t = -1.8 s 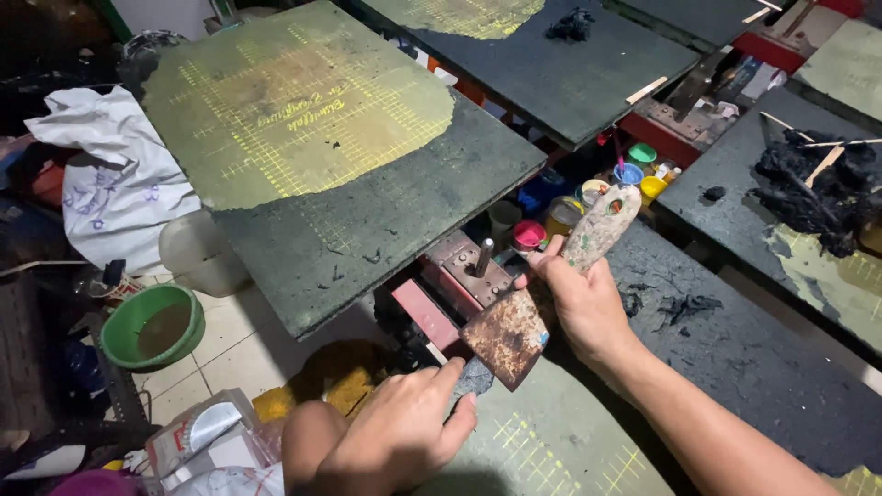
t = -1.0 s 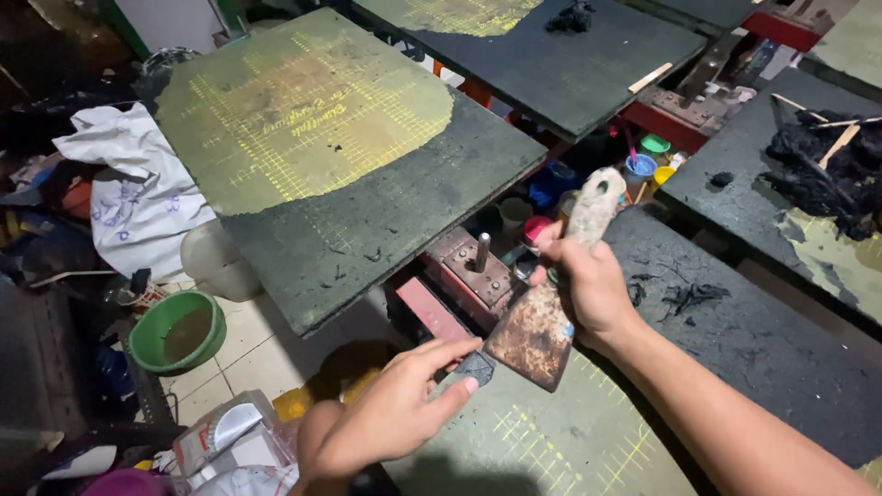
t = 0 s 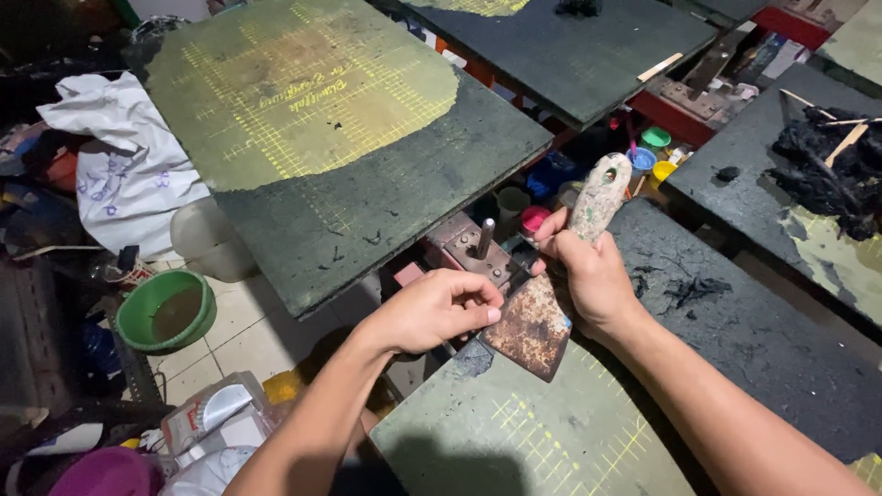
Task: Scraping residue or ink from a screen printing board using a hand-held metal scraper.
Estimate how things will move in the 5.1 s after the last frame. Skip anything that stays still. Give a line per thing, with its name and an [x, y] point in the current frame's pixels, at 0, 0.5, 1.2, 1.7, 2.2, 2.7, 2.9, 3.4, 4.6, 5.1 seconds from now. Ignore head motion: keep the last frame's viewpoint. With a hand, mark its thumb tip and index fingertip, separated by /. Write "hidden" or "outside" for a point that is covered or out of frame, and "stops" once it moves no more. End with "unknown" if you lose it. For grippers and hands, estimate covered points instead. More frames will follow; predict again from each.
rusty metal scraper with paint-crusted handle: [562, 269] [566, 270] [567, 269] [568, 271] [576, 273] [600, 247] [602, 264] [627, 295] [625, 397] [638, 337]
left hand: [498, 315]/[499, 315] [499, 309]/[502, 313] [508, 315]/[507, 316] [504, 319]/[501, 320] [512, 322]/[510, 325] [493, 401]/[504, 353] [497, 405]/[498, 365] [468, 377]/[473, 358] [504, 437]/[505, 367] [476, 405]/[491, 365]
right hand: [541, 243]/[527, 230] [549, 238]/[534, 226] [547, 242]/[532, 229] [551, 255]/[533, 238] [559, 244]/[538, 226] [626, 190]/[587, 219] [597, 215]/[571, 237] [669, 391]/[613, 303] [563, 435]/[531, 353] [563, 360]/[544, 297]

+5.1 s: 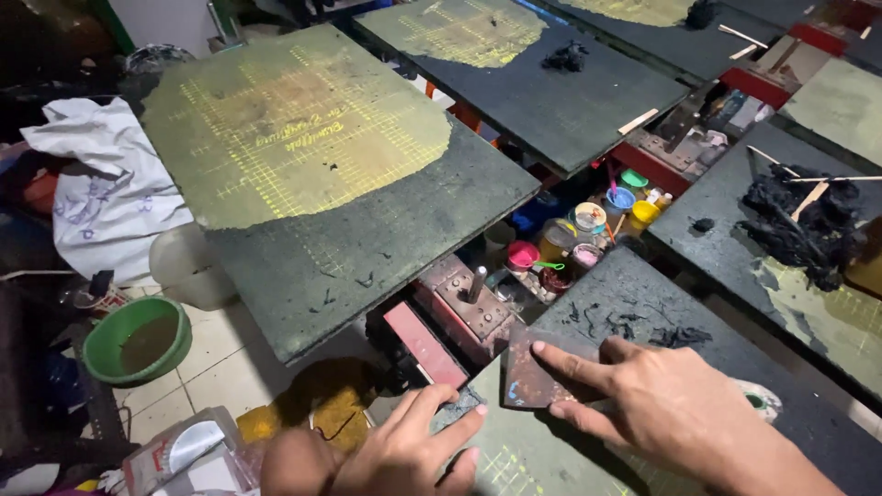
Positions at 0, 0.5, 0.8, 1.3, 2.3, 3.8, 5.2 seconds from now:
rusty metal scraper with paint-crusted handle: [627, 386] [628, 386] [618, 381] [618, 383] [629, 401] [616, 390] [632, 411]
left hand: [467, 453]/[483, 411] [468, 450]/[478, 399] [467, 448]/[478, 399] [461, 448]/[476, 398] [453, 430]/[457, 376] [454, 428]/[459, 384] [461, 441]/[464, 378]
right hand: [555, 409]/[536, 342] [538, 415]/[527, 349] [524, 411]/[523, 350] [520, 411]/[526, 360] [535, 438]/[521, 373] [519, 423]/[517, 356] [532, 442]/[529, 379]

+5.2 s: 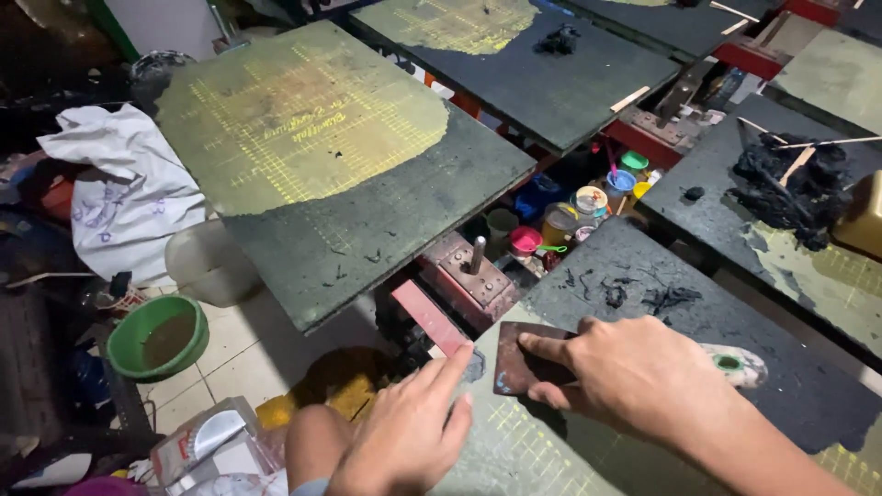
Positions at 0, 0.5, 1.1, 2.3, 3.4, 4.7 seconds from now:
rusty metal scraper with paint-crusted handle: [623, 362] [603, 362] [616, 369] [588, 375] [586, 285] [546, 292]
left hand: [467, 398]/[469, 344] [476, 404]/[469, 346] [476, 405]/[469, 349] [461, 366]/[453, 316] [457, 331]/[474, 326] [467, 343]/[469, 352]
right hand: [532, 394]/[529, 341] [513, 389]/[509, 334] [521, 381]/[532, 333] [549, 431]/[530, 342] [563, 272]/[559, 287] [527, 296]/[530, 321]

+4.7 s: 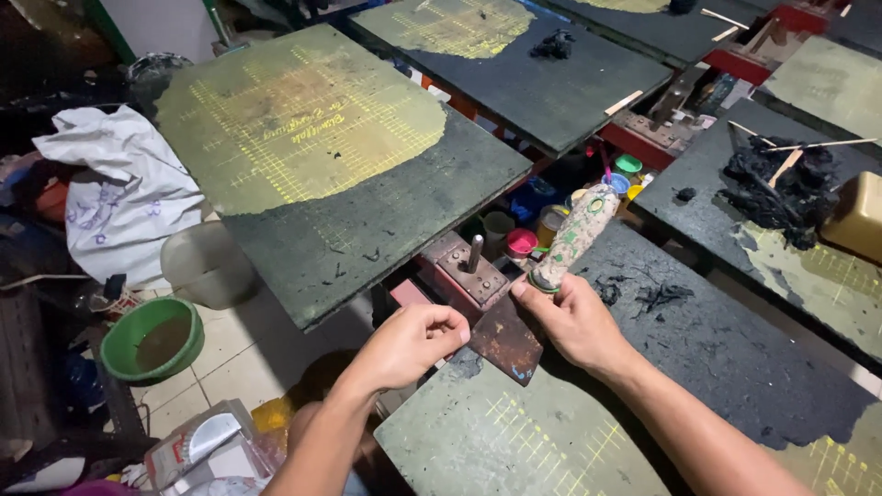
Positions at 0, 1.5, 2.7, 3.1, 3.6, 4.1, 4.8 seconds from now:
left hand: [465, 337]/[467, 346] [477, 335]/[483, 338] [490, 415]/[454, 343] stops
right hand: [523, 291]/[527, 315] [528, 297]/[529, 317] [533, 286]/[556, 317] [524, 295]/[559, 331] [525, 293]/[549, 328] [530, 291]/[534, 314] [522, 296]/[556, 330]

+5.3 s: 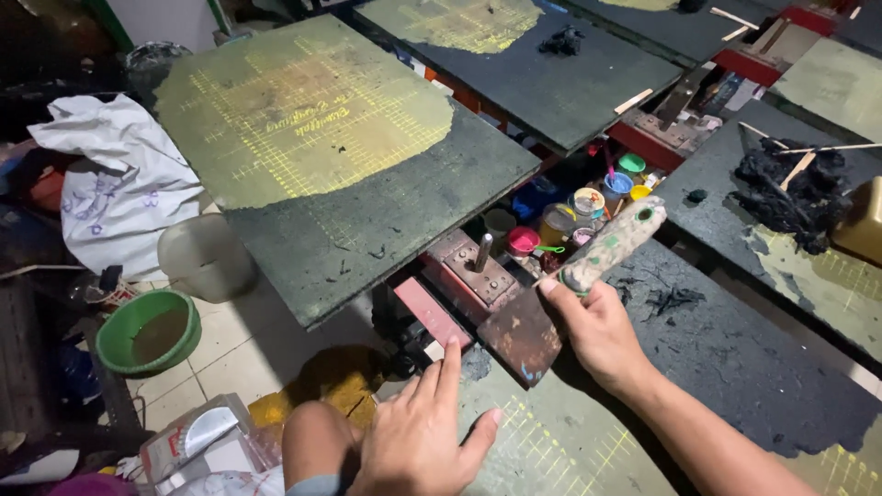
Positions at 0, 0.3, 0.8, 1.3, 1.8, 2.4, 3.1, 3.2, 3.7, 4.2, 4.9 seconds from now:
rusty metal scraper with paint-crusted handle: [568, 288] [559, 288] [595, 274] [590, 282] [582, 280] [588, 278] [564, 287] [574, 285] [574, 292] [569, 295] [584, 273]
left hand: [496, 413]/[453, 336] [496, 419]/[460, 343] [465, 380]/[454, 329] [478, 344]/[469, 351] [386, 266]/[382, 267] [412, 302]/[408, 273] [492, 397]/[470, 343] [491, 399]/[469, 342] [477, 388]/[459, 349] [482, 394]/[460, 353] [474, 380]/[460, 352]
right hand: [545, 283]/[535, 303] [530, 286]/[576, 330] [583, 264]/[580, 272] [563, 276]/[574, 316] [562, 274]/[572, 315] [556, 268]/[561, 297] [539, 287]/[571, 322] [545, 287]/[548, 303] [549, 291]/[569, 319] [542, 295]/[577, 329] [559, 273]/[555, 286]

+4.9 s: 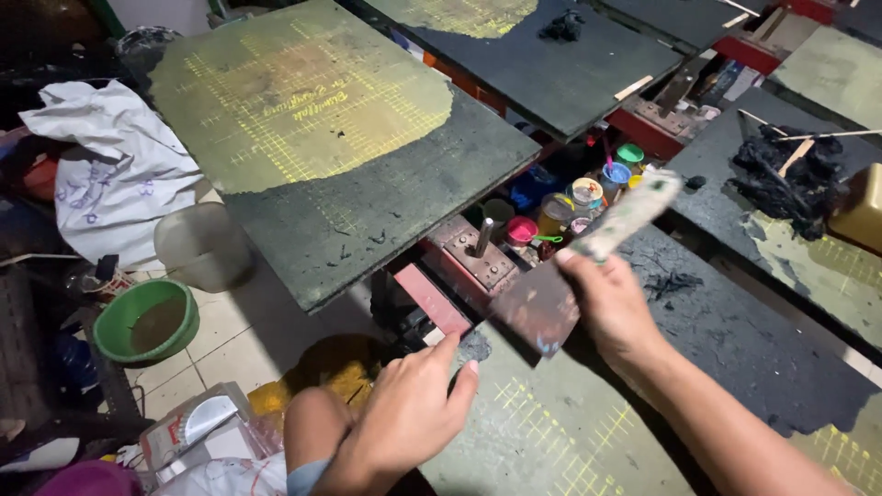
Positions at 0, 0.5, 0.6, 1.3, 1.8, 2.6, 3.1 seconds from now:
rusty metal scraper with paint-crusted handle: [582, 258] [567, 273] [569, 275] [567, 275] [561, 277] [594, 262] [580, 333]
left hand: [472, 363]/[459, 337] [474, 366]/[460, 338] [473, 367]/[460, 339] [474, 370]/[460, 336] [473, 368]/[463, 335] [454, 346]/[454, 312] [434, 343]/[447, 324]
right hand: [557, 258]/[553, 271] [543, 274]/[571, 305] [545, 277]/[567, 311] [541, 274]/[578, 307] [532, 280]/[580, 316] [571, 253]/[562, 262] [528, 340]/[524, 339]

